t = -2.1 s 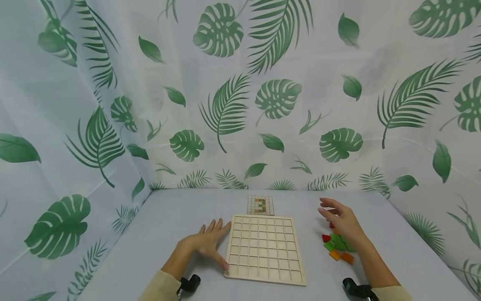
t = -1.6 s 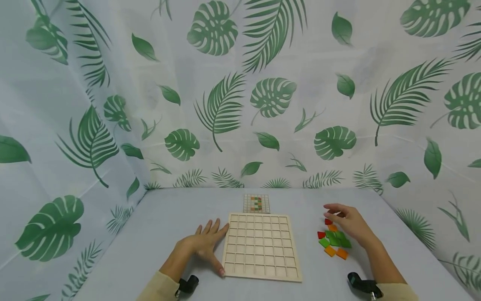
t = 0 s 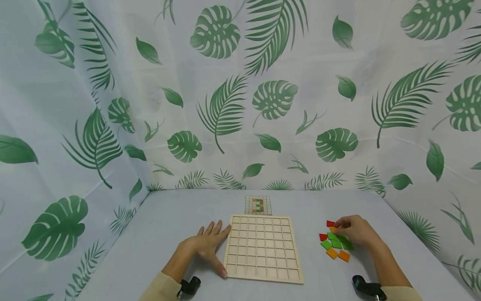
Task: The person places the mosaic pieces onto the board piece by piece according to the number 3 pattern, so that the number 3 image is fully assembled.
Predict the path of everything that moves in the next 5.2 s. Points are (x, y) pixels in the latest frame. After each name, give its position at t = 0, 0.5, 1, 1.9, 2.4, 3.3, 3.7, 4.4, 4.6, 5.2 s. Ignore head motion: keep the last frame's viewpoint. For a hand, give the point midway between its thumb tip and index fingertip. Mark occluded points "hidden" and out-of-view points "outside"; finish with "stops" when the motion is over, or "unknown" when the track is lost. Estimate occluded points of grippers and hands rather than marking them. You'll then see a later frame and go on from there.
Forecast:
orange square tile: (333, 229) (333, 229) (333, 230) (332, 230) (324, 216) (275, 204) (265, 208) (259, 216) (257, 219) (254, 223)
right hand: (340, 228) (341, 228) (341, 230) (339, 229) (330, 214) (283, 202) (274, 205) (267, 213) (266, 215) (262, 219)

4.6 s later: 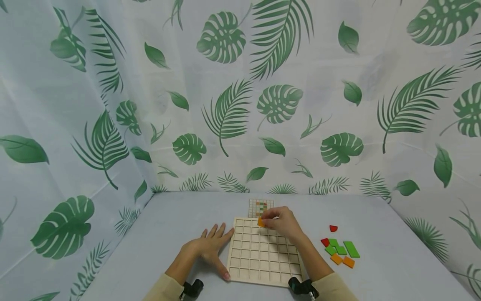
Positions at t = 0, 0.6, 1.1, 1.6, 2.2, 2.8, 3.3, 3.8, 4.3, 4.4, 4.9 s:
orange square tile: (261, 222) (258, 227) (257, 227) stops
right hand: (270, 219) (266, 223) (265, 224) (263, 225) (262, 229) (268, 222) (289, 213) (296, 212) (308, 210) (311, 210) (326, 215)

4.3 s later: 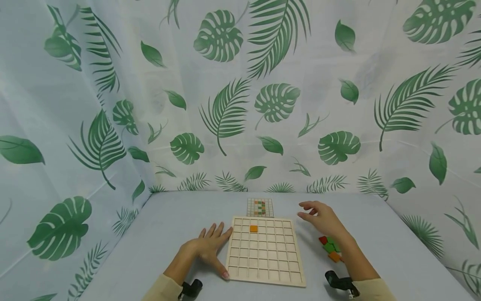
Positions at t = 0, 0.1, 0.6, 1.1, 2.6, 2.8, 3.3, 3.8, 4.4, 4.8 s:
green square tile: (331, 240) (331, 240) (331, 240) (331, 240) (329, 238) (328, 237) (328, 231) (313, 216) (292, 206) (283, 208)
right hand: (306, 209) (308, 208) (324, 213) (332, 226) (335, 238) (335, 237) (334, 229) (319, 212) (301, 202) (292, 204)

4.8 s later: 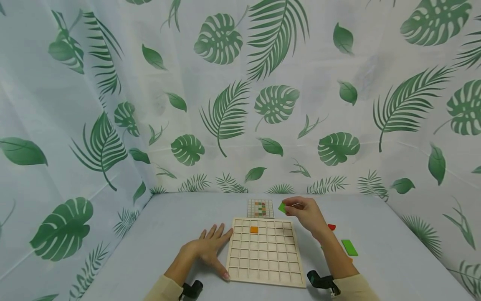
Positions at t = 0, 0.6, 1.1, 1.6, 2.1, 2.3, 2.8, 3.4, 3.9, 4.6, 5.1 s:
green square tile: (283, 208) (270, 213) (263, 219) (263, 223) (262, 227) stops
right hand: (292, 204) (279, 209) (271, 215) (271, 218) (271, 223) (270, 224) (270, 227) (269, 229) (269, 230) (278, 220) (295, 216)

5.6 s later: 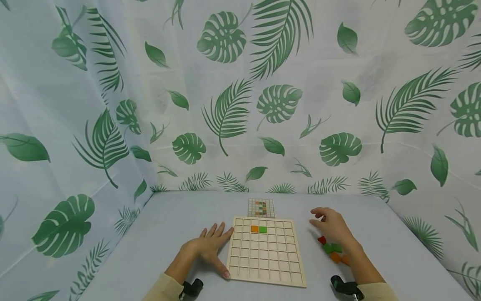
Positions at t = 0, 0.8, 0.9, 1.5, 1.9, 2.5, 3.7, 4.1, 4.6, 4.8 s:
red quarter-circle tile: (332, 227) (331, 227) (331, 227) (329, 226) (327, 225) (323, 218) (293, 212) (285, 213) (274, 217) (272, 220)
right hand: (318, 217) (338, 223) (338, 224) (335, 225) (333, 224) (329, 217) (300, 210) (292, 210) (281, 214) (279, 218)

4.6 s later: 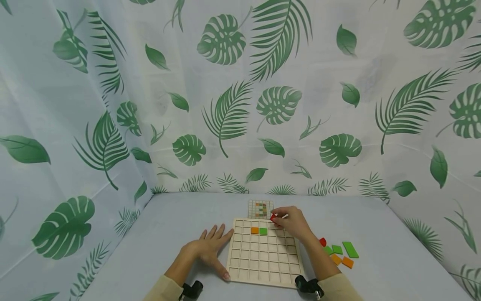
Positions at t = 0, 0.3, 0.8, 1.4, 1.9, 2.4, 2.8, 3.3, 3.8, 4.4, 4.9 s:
red quarter-circle tile: (274, 218) (272, 221) (272, 227) (271, 230) stops
right hand: (281, 215) (279, 219) (278, 223) (277, 226) (278, 228) (278, 229) (277, 230) (278, 232) (279, 234) (300, 217) (313, 221)

